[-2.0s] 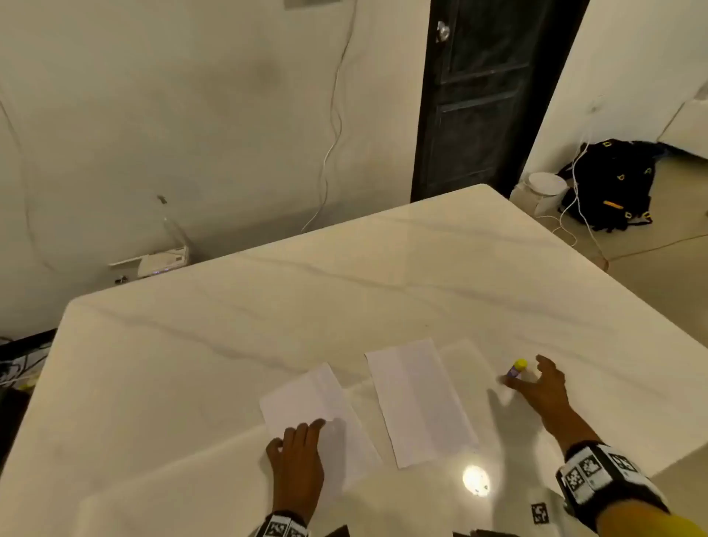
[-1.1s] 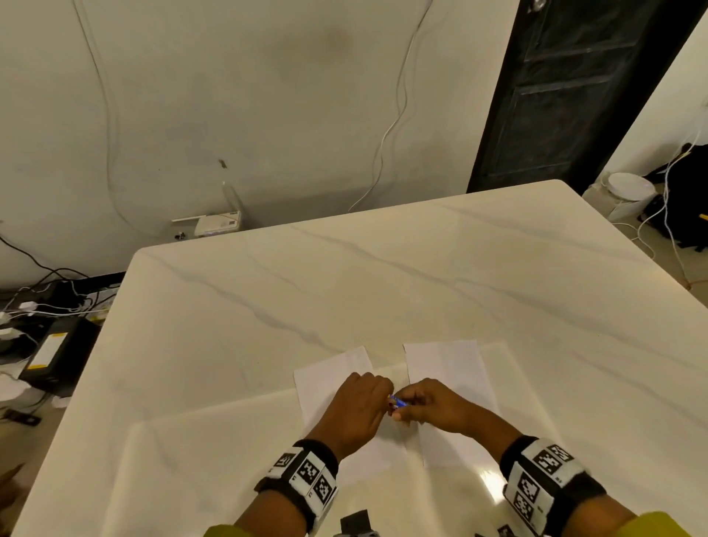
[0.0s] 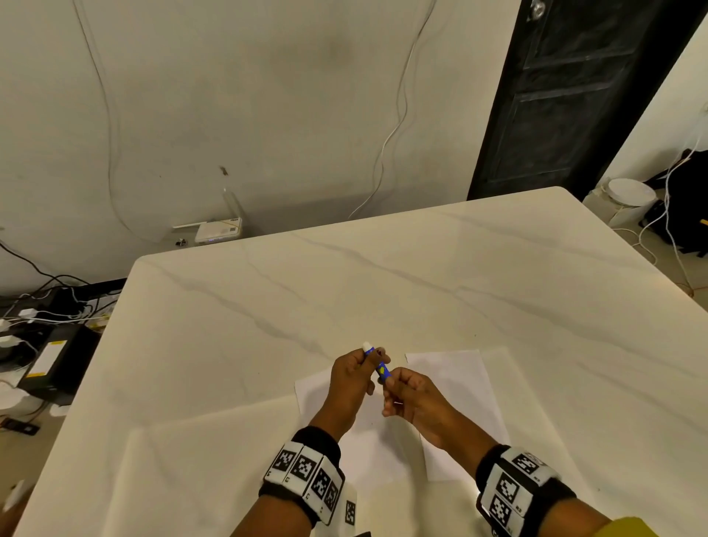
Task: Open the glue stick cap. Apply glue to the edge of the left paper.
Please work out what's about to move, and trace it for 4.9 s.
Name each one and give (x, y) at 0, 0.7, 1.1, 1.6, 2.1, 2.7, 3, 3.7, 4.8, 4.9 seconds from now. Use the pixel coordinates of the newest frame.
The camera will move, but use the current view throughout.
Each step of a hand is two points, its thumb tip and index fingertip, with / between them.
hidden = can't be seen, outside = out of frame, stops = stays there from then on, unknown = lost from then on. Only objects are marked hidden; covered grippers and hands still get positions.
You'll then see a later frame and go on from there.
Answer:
blue glue stick: (378, 364) (374, 351) (380, 354) (380, 347) (373, 344) (375, 345) (379, 354) (395, 353) (372, 357) (372, 357)
left hand: (375, 349)/(387, 357) (369, 337)/(380, 340) (377, 338)/(389, 345) (374, 332)/(387, 341) (366, 327)/(381, 337) (366, 330)/(382, 338) (369, 340)/(388, 345) (383, 406)/(356, 362) (371, 435)/(358, 374) (370, 436)/(358, 374)
right hand: (386, 376)/(381, 384) (385, 362)/(376, 362) (388, 359)/(388, 377) (391, 346)/(396, 370) (385, 343)/(375, 364) (389, 342)/(381, 371) (390, 354)/(396, 374) (405, 353)/(397, 350) (369, 360)/(372, 357) (370, 359)/(373, 357)

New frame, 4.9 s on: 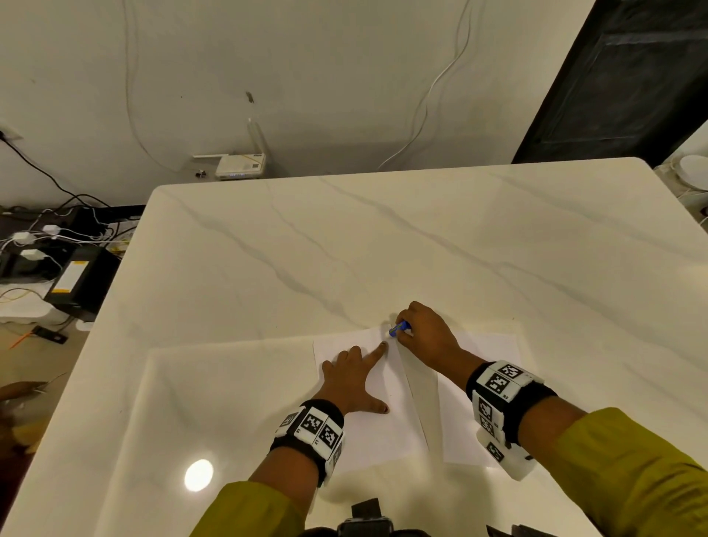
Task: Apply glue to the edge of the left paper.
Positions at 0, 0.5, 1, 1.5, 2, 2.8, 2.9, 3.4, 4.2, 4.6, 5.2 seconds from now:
blue glue stick: (399, 329) (400, 330) (404, 346) (411, 363) (417, 388) (427, 413) (428, 418) (433, 426) (469, 415) (455, 404) (449, 361)
left hand: (388, 409)/(381, 343) (387, 408)/(381, 343) (389, 408)/(382, 342) (389, 408)/(382, 342) (386, 407)/(380, 346) (385, 405)/(391, 362) (386, 405)/(390, 362) (387, 407)/(389, 363) (363, 357)/(342, 336) (359, 343)/(346, 333) (302, 383)/(302, 403)
right hand: (397, 331)/(400, 328) (397, 330)/(402, 329) (401, 347)/(404, 344) (407, 364)/(412, 361) (411, 388)/(417, 383) (420, 417)/(425, 411) (422, 419)/(427, 411) (427, 432)/(432, 425) (464, 420)/(462, 413) (451, 408)/(450, 400) (448, 365)/(448, 359)

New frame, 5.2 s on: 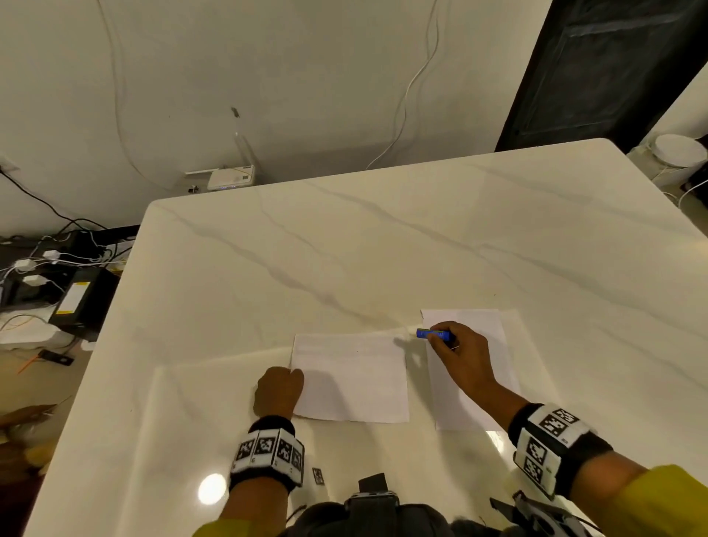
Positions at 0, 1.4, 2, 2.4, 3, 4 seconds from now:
blue glue stick: (434, 334) (413, 328) (421, 342) (428, 372) (437, 400) (459, 378)
white paper sheet: (350, 376) (358, 375) (358, 375) (358, 375) (358, 375) (369, 388)
left hand: (300, 368)/(301, 387) (390, 394)/(385, 340) (391, 395)/(385, 340) (390, 395)/(386, 340) (390, 395)/(386, 340) (368, 356)/(357, 341)
right hand: (434, 338)/(433, 334) (411, 331)/(411, 328) (416, 346)/(418, 341) (425, 378)/(423, 372) (432, 405)/(429, 397) (457, 385)/(452, 377)

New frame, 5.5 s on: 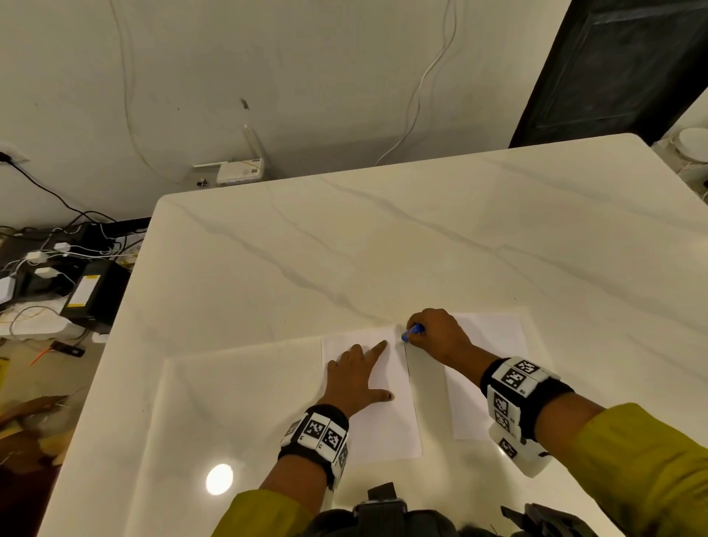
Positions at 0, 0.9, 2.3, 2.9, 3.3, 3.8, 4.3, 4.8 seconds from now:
blue glue stick: (413, 331) (420, 392) (467, 397) (468, 362) (449, 353) (447, 349) (424, 327) (428, 339)
left hand: (393, 392)/(380, 339) (392, 394)/(380, 341) (375, 358)/(354, 331) (347, 318)/(343, 329) (352, 372)/(334, 337) (422, 391)/(395, 336) (414, 397)/(394, 336) (414, 398)/(394, 336)
right hand: (407, 336)/(411, 334) (414, 393)/(417, 386) (463, 404)/(457, 396) (464, 370)/(461, 360) (446, 357)/(445, 351) (443, 353)/(443, 346) (422, 331)/(421, 327) (426, 342)/(426, 337)

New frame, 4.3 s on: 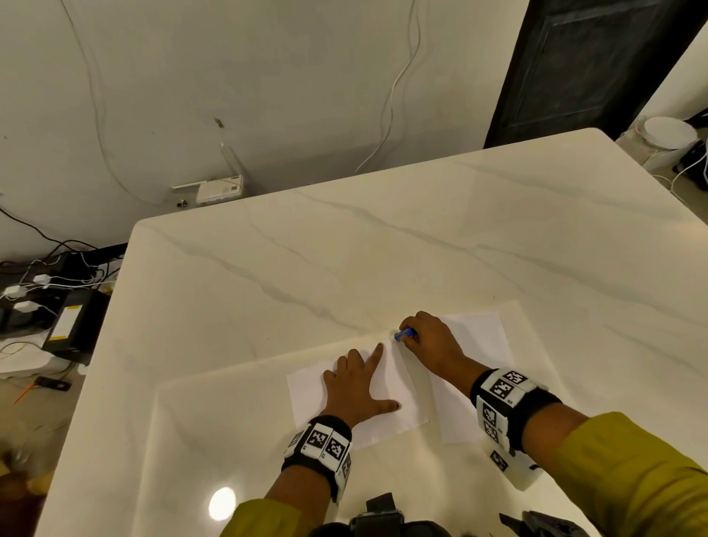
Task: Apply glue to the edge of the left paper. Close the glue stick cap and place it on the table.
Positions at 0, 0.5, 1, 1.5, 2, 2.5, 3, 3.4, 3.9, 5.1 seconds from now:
blue glue stick: (405, 333) (410, 344) (428, 396) (428, 390) (422, 386) (400, 331) (433, 415) (451, 375) (417, 340) (395, 317)
yellow glue stick cap: hidden hidden hidden hidden hidden hidden hidden (359, 362) (390, 348) (360, 319)
left hand: (400, 404)/(377, 344) (400, 405)/(377, 345) (399, 405)/(376, 344) (399, 405)/(374, 343) (400, 404)/(371, 354) (390, 399)/(373, 359) (384, 393)/(365, 347) (353, 370)/(365, 365) (405, 349)/(419, 336) (388, 300)/(394, 308)
right hand: (403, 337)/(403, 333) (407, 348)/(408, 343) (425, 400)/(423, 392) (421, 394)/(422, 387) (418, 392)/(418, 383) (396, 334)/(398, 329) (428, 417)/(425, 406) (450, 377)/(444, 379) (433, 341)/(416, 337) (397, 323)/(410, 330)

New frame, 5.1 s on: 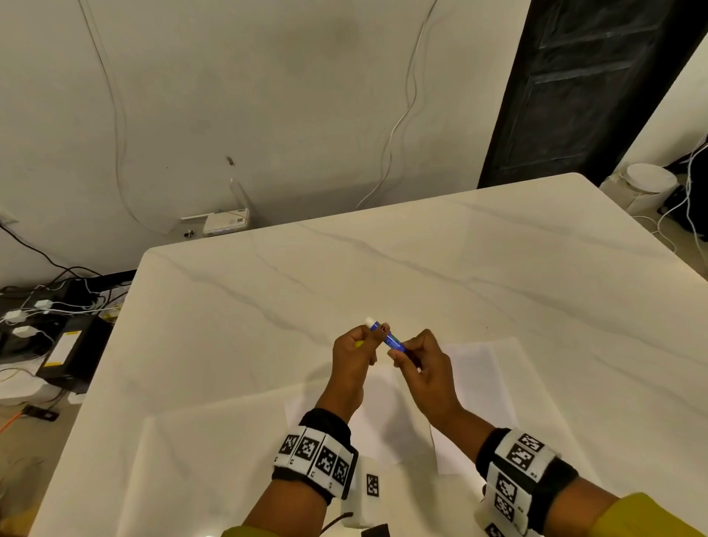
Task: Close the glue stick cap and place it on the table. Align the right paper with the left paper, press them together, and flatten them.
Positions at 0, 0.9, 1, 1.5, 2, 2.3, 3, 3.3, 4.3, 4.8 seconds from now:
blue glue stick: (392, 342) (389, 338) (386, 343) (401, 343) (403, 345) (415, 363) (557, 380) stops
yellow glue stick cap: (358, 343) hidden hidden hidden (379, 331) (406, 342) (566, 372) stops
white paper sheet: (360, 419) (360, 419) (360, 419) (360, 419) (360, 419) (360, 419) (356, 430) (357, 429) (364, 392) (364, 443)
white paper sheet: (468, 406) (468, 406) (468, 406) (468, 406) (468, 406) (468, 406) (468, 406) (468, 406) (421, 389) (396, 396)
left hand: (385, 326)/(390, 334) (388, 325)/(395, 336) (389, 323)/(387, 342) (367, 328)/(373, 326) (382, 333)/(386, 322) (405, 346)/(414, 331) (350, 402)/(336, 370) (349, 395)/(339, 381) (361, 389)/(364, 377) (365, 382)/(362, 376)
right hand: (393, 349)/(405, 355) (394, 355)/(405, 361) (393, 354)/(404, 365) (409, 354)/(407, 346) (405, 355)/(407, 350) (410, 374)/(406, 366) (543, 385)/(556, 383) (515, 398)/(544, 398) (457, 380)/(449, 374) (421, 374)/(423, 363)

